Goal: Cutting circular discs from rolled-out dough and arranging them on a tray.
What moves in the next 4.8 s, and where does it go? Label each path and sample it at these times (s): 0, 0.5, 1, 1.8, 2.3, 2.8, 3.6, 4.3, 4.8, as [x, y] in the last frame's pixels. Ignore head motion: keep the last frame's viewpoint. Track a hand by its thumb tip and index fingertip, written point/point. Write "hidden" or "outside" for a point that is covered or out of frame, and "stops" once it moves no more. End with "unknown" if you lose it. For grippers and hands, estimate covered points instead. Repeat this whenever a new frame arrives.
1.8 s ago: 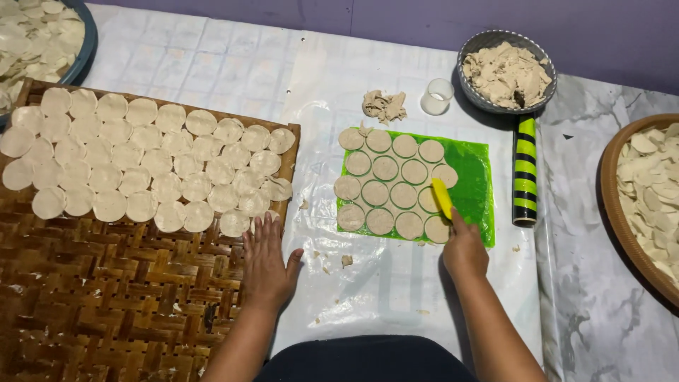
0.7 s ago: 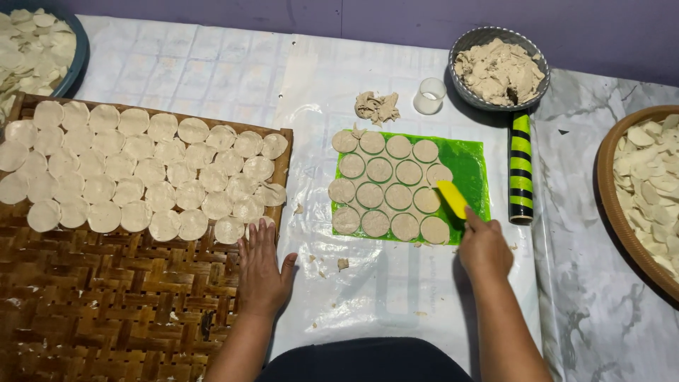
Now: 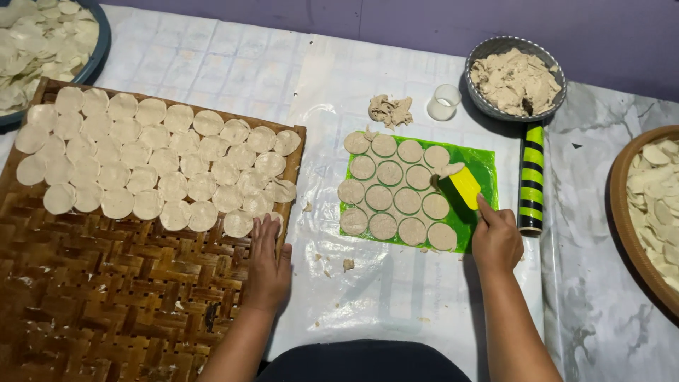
yellow spatula: [467, 189] [347, 227] [348, 220] [365, 224] [357, 217] [476, 185] [452, 186] [428, 145] [398, 131]
round dough disc: [451, 170] [315, 223] [176, 206] [53, 186] [34, 177] [34, 190] stops
small dough scrap: hidden hidden hidden hidden hidden [436, 175] [433, 178] [409, 133] hidden
left hand: [289, 241]/[275, 217] [261, 206]/[296, 199] [123, 227]/[147, 200] outside/[4, 179] [40, 172]/[5, 175] [302, 243]/[274, 213] stops
right hand: [481, 216]/[477, 200] [388, 244]/[362, 224] [378, 242]/[364, 222] [396, 243]/[381, 225] [384, 239]/[372, 222] [490, 207]/[487, 195] [469, 207]/[466, 193] [449, 162]/[444, 149] [412, 143]/[409, 153]

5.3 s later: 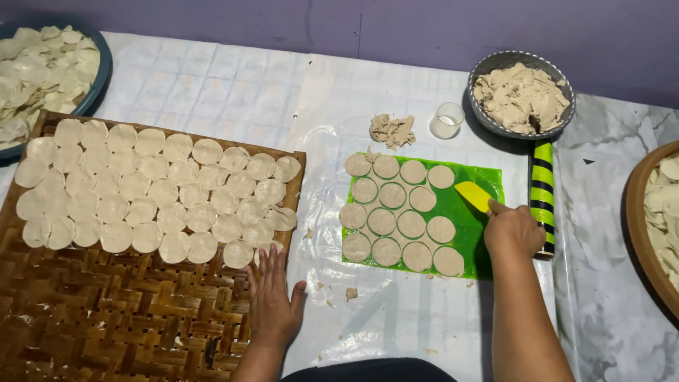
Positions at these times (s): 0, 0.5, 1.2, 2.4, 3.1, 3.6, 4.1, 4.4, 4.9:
yellow spatula: [476, 197] [459, 198] [350, 244] [380, 244] [382, 238] [484, 265] [470, 276] [469, 274] [426, 295]
round dough disc: [440, 176] [440, 176] [319, 239] [29, 205] outside outside stops
round dough disc: [448, 261] [448, 261] [448, 261] [448, 261] [448, 261] [448, 261] [448, 261] [444, 266] [399, 299]
left hand: [305, 280]/[279, 249] [303, 282]/[277, 252] [260, 225]/[301, 218] [23, 220]/outside [41, 232]/outside [283, 289]/[251, 261] [294, 292]/[256, 266] [286, 290]/[255, 267] [344, 279]/[366, 270]
right hand: [492, 214]/[491, 204] [480, 218]/[472, 208] [391, 255]/[366, 241] [407, 248]/[390, 234] [413, 254]/[400, 236] [512, 289]/[505, 275] [500, 304]/[489, 283] [499, 299]/[489, 280] [469, 316]/[450, 297]

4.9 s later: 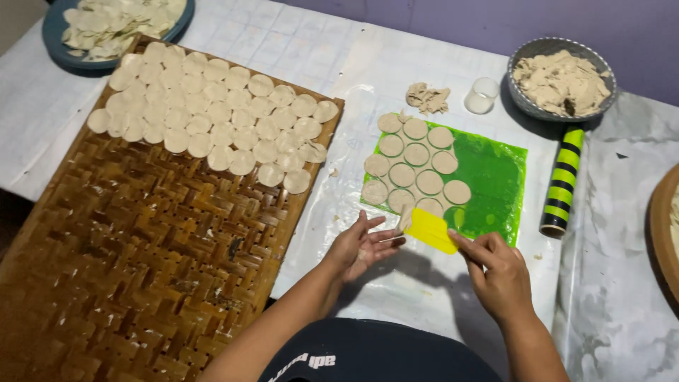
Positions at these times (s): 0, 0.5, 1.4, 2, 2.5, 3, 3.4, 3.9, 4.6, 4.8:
yellow spatula: [432, 230] [385, 241] [383, 235] [479, 219] [478, 214] [487, 214] [483, 207] [485, 206] [487, 204] [490, 204]
round dough disc: [406, 219] [333, 226] [286, 193] [271, 191] [278, 194] stops
left hand: [360, 212]/[382, 213] [308, 213]/[317, 200] [276, 203]/[257, 172] [298, 217]/[287, 188] [308, 223]/[301, 193] [303, 212]/[298, 191] [303, 213]/[298, 191] [326, 213]/[327, 192] [337, 218]/[338, 200] [336, 218]/[338, 201]
right hand: [467, 255]/[453, 233] [416, 262]/[403, 244] [413, 262]/[400, 240] [497, 242]/[495, 229] [495, 236]/[493, 225] [503, 239]/[499, 225] [500, 228]/[498, 217] [500, 227]/[497, 217] [501, 224]/[500, 212] [505, 224]/[504, 213]

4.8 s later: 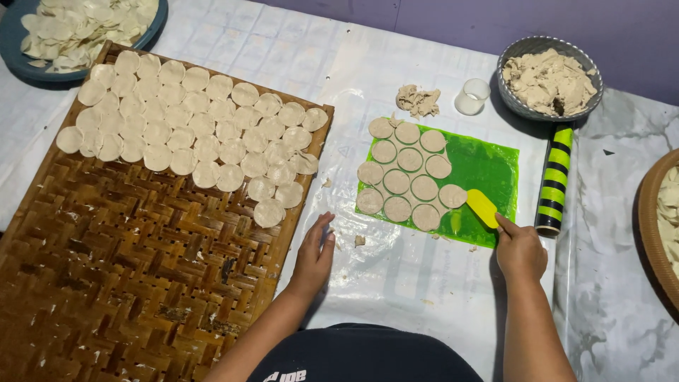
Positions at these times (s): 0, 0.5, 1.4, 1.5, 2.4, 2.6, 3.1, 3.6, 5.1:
yellow spatula: [484, 209] [487, 207] [489, 199] [491, 199] [463, 180] [468, 181] [484, 177] [476, 225] [464, 211]
left hand: [332, 235]/[332, 217] [329, 236]/[329, 217] [349, 231]/[352, 216] [349, 235]/[352, 219] [341, 238]/[341, 220] [340, 237]/[340, 221] [338, 237]/[338, 221] [343, 246]/[348, 228] [340, 245]/[344, 226]
right hand: [500, 229]/[498, 218] [511, 233]/[501, 217] [510, 219]/[506, 208] [510, 222]/[506, 209] [459, 199]/[464, 199] [457, 200]/[464, 199] [474, 199]/[476, 200] [489, 260]/[484, 235] [468, 249]/[467, 221]

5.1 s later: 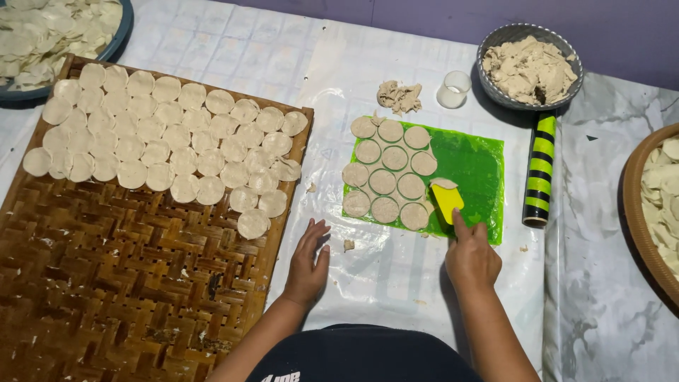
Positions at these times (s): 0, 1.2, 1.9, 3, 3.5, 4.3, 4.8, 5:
yellow spatula: [450, 203] [356, 245] [367, 243] [449, 219] [400, 222] [420, 210] [399, 203] [394, 200]
round dough disc: [443, 185] [260, 224] [225, 211] [225, 217] stops
small dough scrap: hidden hidden hidden [398, 200] [398, 200] [398, 200] [382, 198] [378, 195]
left hand: [327, 248]/[329, 228] [256, 219]/[256, 212] [216, 205]/[210, 201] [321, 254]/[322, 244] stops
right hand: [456, 241]/[453, 213] [390, 265]/[370, 247] [401, 270]/[381, 247] [465, 244]/[459, 226] [428, 245]/[415, 226] [447, 236]/[432, 217] [421, 226]/[410, 210] [418, 220]/[406, 205]

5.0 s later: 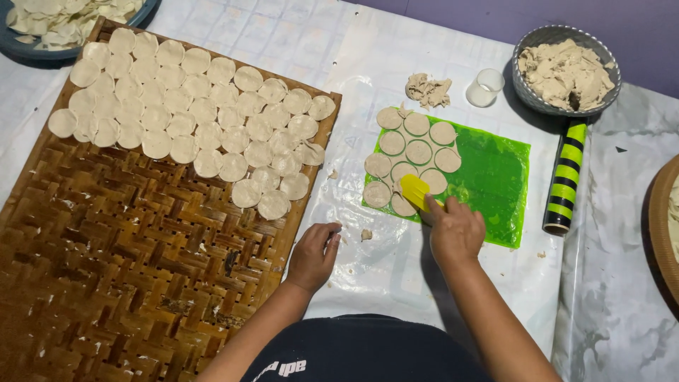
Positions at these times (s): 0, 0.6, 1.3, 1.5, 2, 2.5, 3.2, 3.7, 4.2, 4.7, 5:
yellow spatula: [416, 192] [427, 164] [441, 91] [427, 103] [446, 102] [478, 173] [464, 152] [430, 112] [451, 88] [480, 133] [477, 183]
small dough scrap: [400, 186] [413, 150] [434, 83] hidden hidden hidden hidden hidden hidden hidden hidden
small dough scrap: hidden hidden hidden hidden hidden [456, 145] [450, 143] [410, 100] hidden hidden hidden
right hand: [439, 214]/[428, 198] [437, 184]/[436, 171] [452, 119]/[451, 104] [437, 116]/[437, 117] [452, 122]/[449, 114] [492, 190]/[492, 177] [477, 165]/[475, 156] [445, 130]/[444, 117] [462, 104]/[462, 87] [483, 152]/[490, 139] [481, 199]/[487, 189]

